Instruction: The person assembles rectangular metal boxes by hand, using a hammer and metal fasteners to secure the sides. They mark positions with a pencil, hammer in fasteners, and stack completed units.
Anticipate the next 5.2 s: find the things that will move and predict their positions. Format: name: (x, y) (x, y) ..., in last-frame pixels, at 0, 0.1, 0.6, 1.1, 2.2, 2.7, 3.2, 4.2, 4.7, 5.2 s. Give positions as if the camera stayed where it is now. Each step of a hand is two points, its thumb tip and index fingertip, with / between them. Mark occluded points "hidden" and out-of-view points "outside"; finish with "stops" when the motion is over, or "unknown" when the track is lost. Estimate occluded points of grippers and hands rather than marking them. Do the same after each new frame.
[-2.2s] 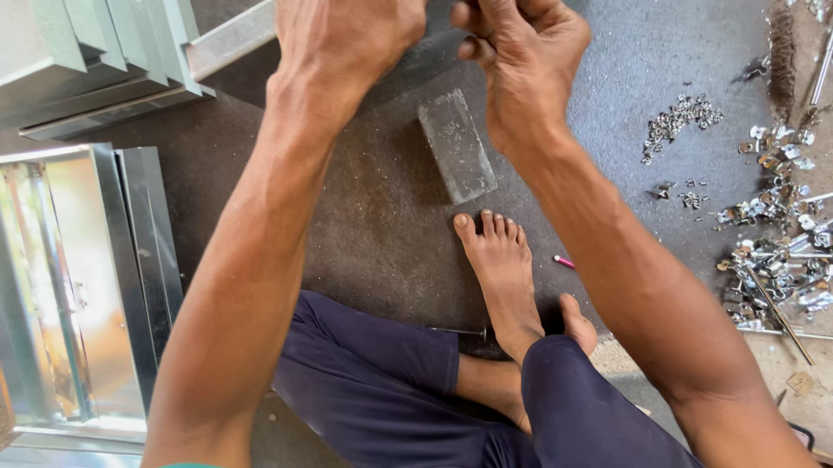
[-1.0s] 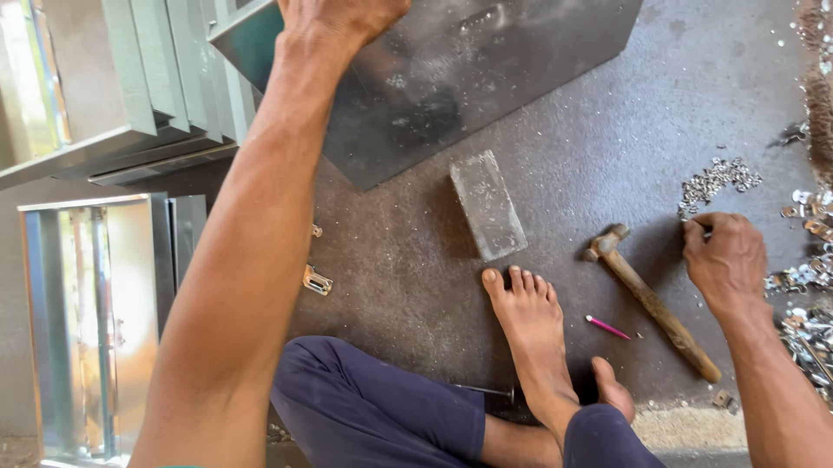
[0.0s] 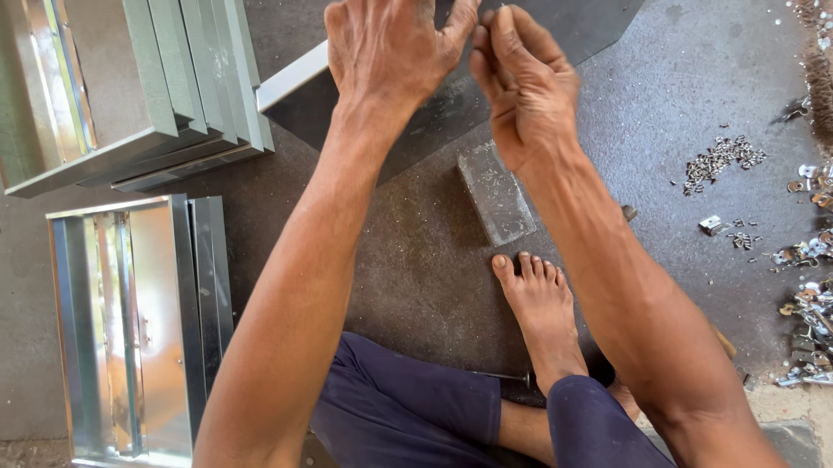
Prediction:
shallow sheet-metal box panel: (449, 72) (451, 69) (461, 53) (524, 159) (514, 187) (518, 183) (527, 176) (551, 173) stops
wooden-handled hammer: (670, 279) (670, 279) (670, 279) (670, 279) (685, 359) (595, 328) outside (747, 343) stops
small shiny metal bracket: (711, 225) (711, 225) (711, 225) (711, 225) (711, 225) (711, 225) (711, 225) (711, 225) outside hidden
left hand: outside outside outside (528, 242)/(525, 225) (519, 271)/(493, 280) (519, 267)/(490, 279) (521, 267)/(491, 283) (701, 355)/(708, 340) outside (744, 260)/(747, 251)
right hand: (507, 31)/(504, 18) (504, 19)/(498, 2) (510, 13)/outside (597, 225)/(573, 221) (718, 383)/(729, 385) (606, 381)/(610, 356) (732, 421)/(710, 384) (779, 301)/(795, 288) (793, 267)/(808, 259) (772, 226)/(775, 213)

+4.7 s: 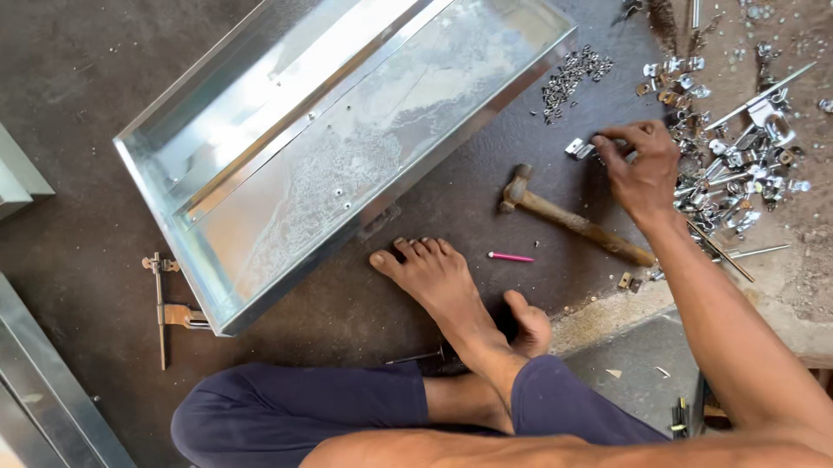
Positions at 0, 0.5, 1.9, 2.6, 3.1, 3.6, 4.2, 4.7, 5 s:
shallow sheet-metal box panel: (332, 130) (332, 130) (332, 130) (332, 130) (332, 130) (232, 77) (196, 91) (317, 173) (326, 159)
small shiny metal bracket: (578, 149) hidden (481, 197) (471, 215) (466, 211) (237, 117) (187, 80) hidden hidden
small metal bolt guide loop: hidden hidden hidden hidden hidden (210, 23) (176, 30) hidden hidden
left hand: (689, 339)/(724, 290) (563, 152)/(564, 144) (474, 214)/(475, 199) (456, 227)/(459, 214) (389, 224)/(375, 189) (116, 80)/(88, 72) (137, 92)/(88, 54) (318, 253)/(311, 237) (341, 293)/(334, 281)
right hand: (598, 146)/(607, 135) (572, 115)/(571, 102) (500, 198)/(502, 187) (479, 217)/(477, 207) (478, 213)/(470, 195) (246, 145)/(247, 125) (174, 99)/(183, 79) (365, 228)/(349, 225) (365, 218)/(368, 221)

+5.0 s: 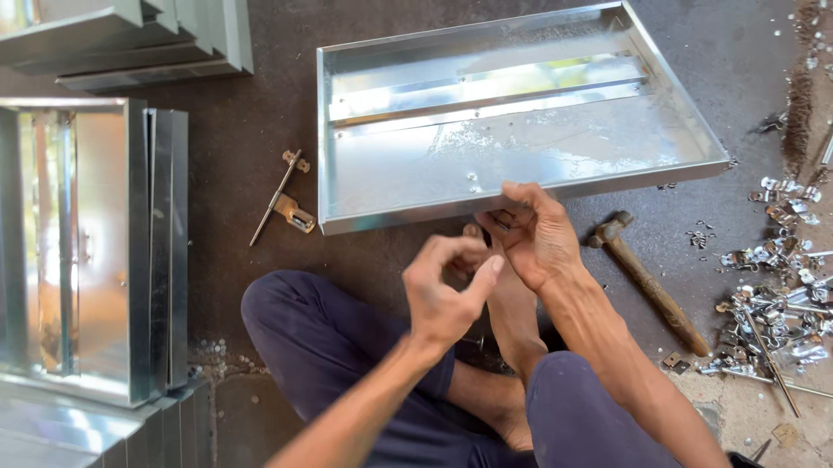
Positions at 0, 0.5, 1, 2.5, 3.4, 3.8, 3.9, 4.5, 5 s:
shallow sheet-metal box panel: (508, 124) (513, 95) (482, 124) (505, 130) (531, 137) (522, 86) (533, 90) (517, 117) (522, 119)
wooden-handled hammer: (647, 283) (647, 283) (647, 283) (538, 234) (644, 291) (644, 291) (644, 291) (644, 291) (623, 260)
gray rectangular metal block: hidden hidden hidden hidden hidden (479, 217) (500, 237) (463, 248) (463, 248)
left hand: (480, 230)/(478, 219) (452, 158)/(458, 161) (473, 233)/(468, 219) (465, 233)/(461, 219) (482, 173)/(493, 174) (460, 133)/(448, 143) (475, 156)/(460, 166) (367, 154)/(359, 171) (422, 189)/(400, 182)
right hand: (512, 186)/(511, 190) (506, 158)/(510, 157) (537, 217)/(561, 200) (567, 296)/(563, 289) (555, 219)/(575, 192) (466, 238)/(472, 188) (483, 227)/(491, 195) (571, 232)/(595, 208) (622, 322)/(621, 303)

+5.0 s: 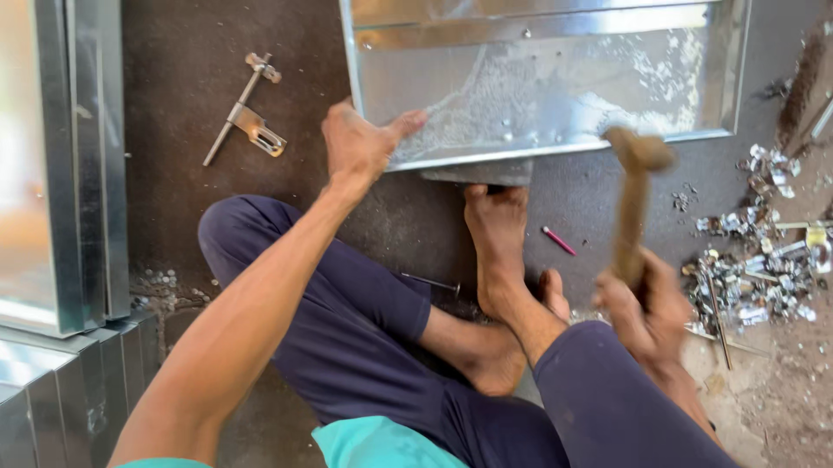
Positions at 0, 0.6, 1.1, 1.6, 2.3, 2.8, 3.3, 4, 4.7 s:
shallow sheet-metal box panel: (540, 52) (533, 67) (557, 34) (563, 28) (511, 82) stops
wooden-handled hammer: (633, 214) (600, 196) (633, 236) (656, 214) stops
sliding bolt latch with hasp: (242, 114) (242, 114) (242, 114) (242, 114) (272, 112) (391, 16) (512, 13) (487, 20) (468, 39)
left hand: (420, 121)/(394, 111) (414, 119)/(387, 110) (434, 122)/(396, 81) (504, 40)/(508, 9) (302, 94)/(289, 72) (395, 55)/(397, 36) (566, 75)/(570, 68) (490, 57)/(493, 42) (488, 58)/(486, 39)
right hand: (610, 280)/(610, 262) (475, 181)/(498, 169) (619, 270)/(630, 280) (589, 228)/(605, 194) (667, 138)/(677, 123) (679, 120)/(692, 117) (670, 139)/(674, 135) (600, 45)/(609, 42) (490, 45)/(497, 38)

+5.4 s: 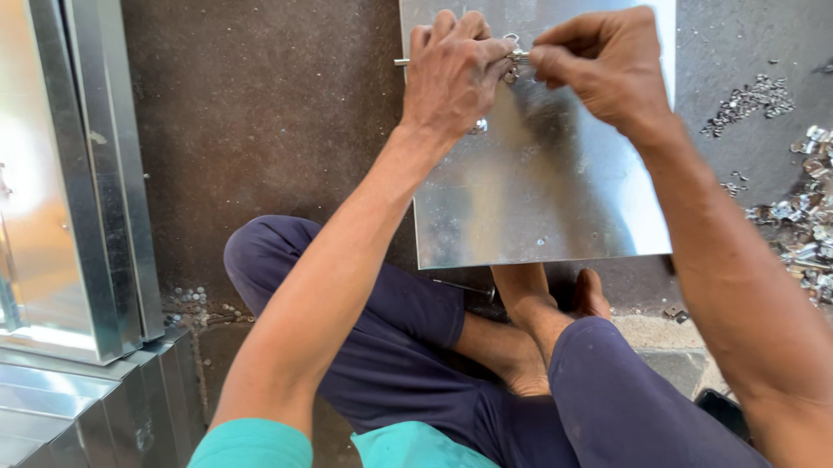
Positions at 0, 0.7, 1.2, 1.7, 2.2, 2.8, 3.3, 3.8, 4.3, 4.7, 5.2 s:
shallow sheet-metal box panel: (540, 97) (540, 97) (554, 91) (773, 74) (594, 83) (593, 42) outside (528, 31) (506, 59) (517, 35) (520, 46)
wooden-handled hammer: (716, 243) (716, 243) (716, 243) (716, 243) (716, 243) (716, 243) (716, 243) (689, 192) (672, 216) (653, 147) (642, 96)
sliding bolt latch with hasp: (475, 58) (482, 59) (492, 68) (553, 144) (608, 211) (610, 164) (570, 68) (536, 185) (524, 196) (524, 179) (528, 190)
small shiny metal bracket: (479, 126) (479, 126) (461, 108) hidden hidden hidden hidden hidden hidden hidden hidden
left hand: (509, 59)/(511, 44) (505, 63)/(512, 46) (462, 153)/(448, 81) outside (533, 259)/(572, 253) (501, 99)/(528, 85) outside (468, 104)/(501, 85) (477, 131)/(503, 116) (477, 122)/(496, 109) (477, 119)/(502, 108)
right hand: (536, 52)/(538, 44) (525, 66)/(535, 59) (541, 74)/(540, 35) (729, 130)/(715, 103) (634, 140)/(601, 118) (642, 117)/(591, 114) (539, 78)/(572, 59) (663, 202)/(700, 197) (676, 289)/(676, 270) (656, 229)/(643, 228) (643, 177)/(630, 206)

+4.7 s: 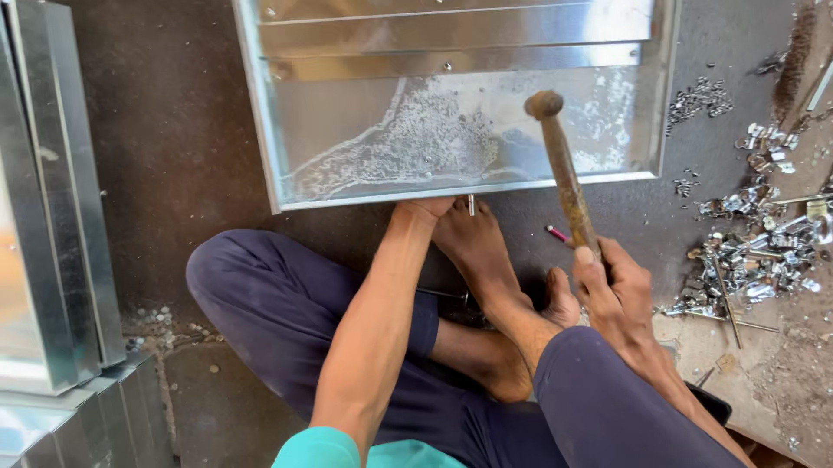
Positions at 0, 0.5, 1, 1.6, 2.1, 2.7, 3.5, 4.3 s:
shallow sheet-metal box panel: (456, 72) (458, 82) (459, 82) (480, 93) (502, 87) (511, 79) (514, 71) (524, 80)
wooden-handled hammer: (566, 182) (550, 137) (541, 154) (678, 107) (697, 97) (695, 109) (687, 119) (582, 186)
sliding bolt latch with hasp: (471, 204) (475, 214) (474, 215) (499, 232) (519, 221) (524, 219) (520, 210) (519, 218)
left hand: (425, 151)/(442, 138) (424, 148)/(447, 138) (431, 148)/(455, 138) (440, 169)/(468, 161) (464, 172)/(476, 171) (461, 159)/(483, 156) (452, 150)/(479, 137) (469, 185)/(521, 149)
right hand: (581, 253)/(572, 251) (565, 206)/(560, 232) (580, 228)/(578, 245) (605, 220)/(639, 197) (627, 197)/(659, 200) (629, 195)/(661, 199) (626, 190)/(655, 195) (587, 239)/(584, 247)

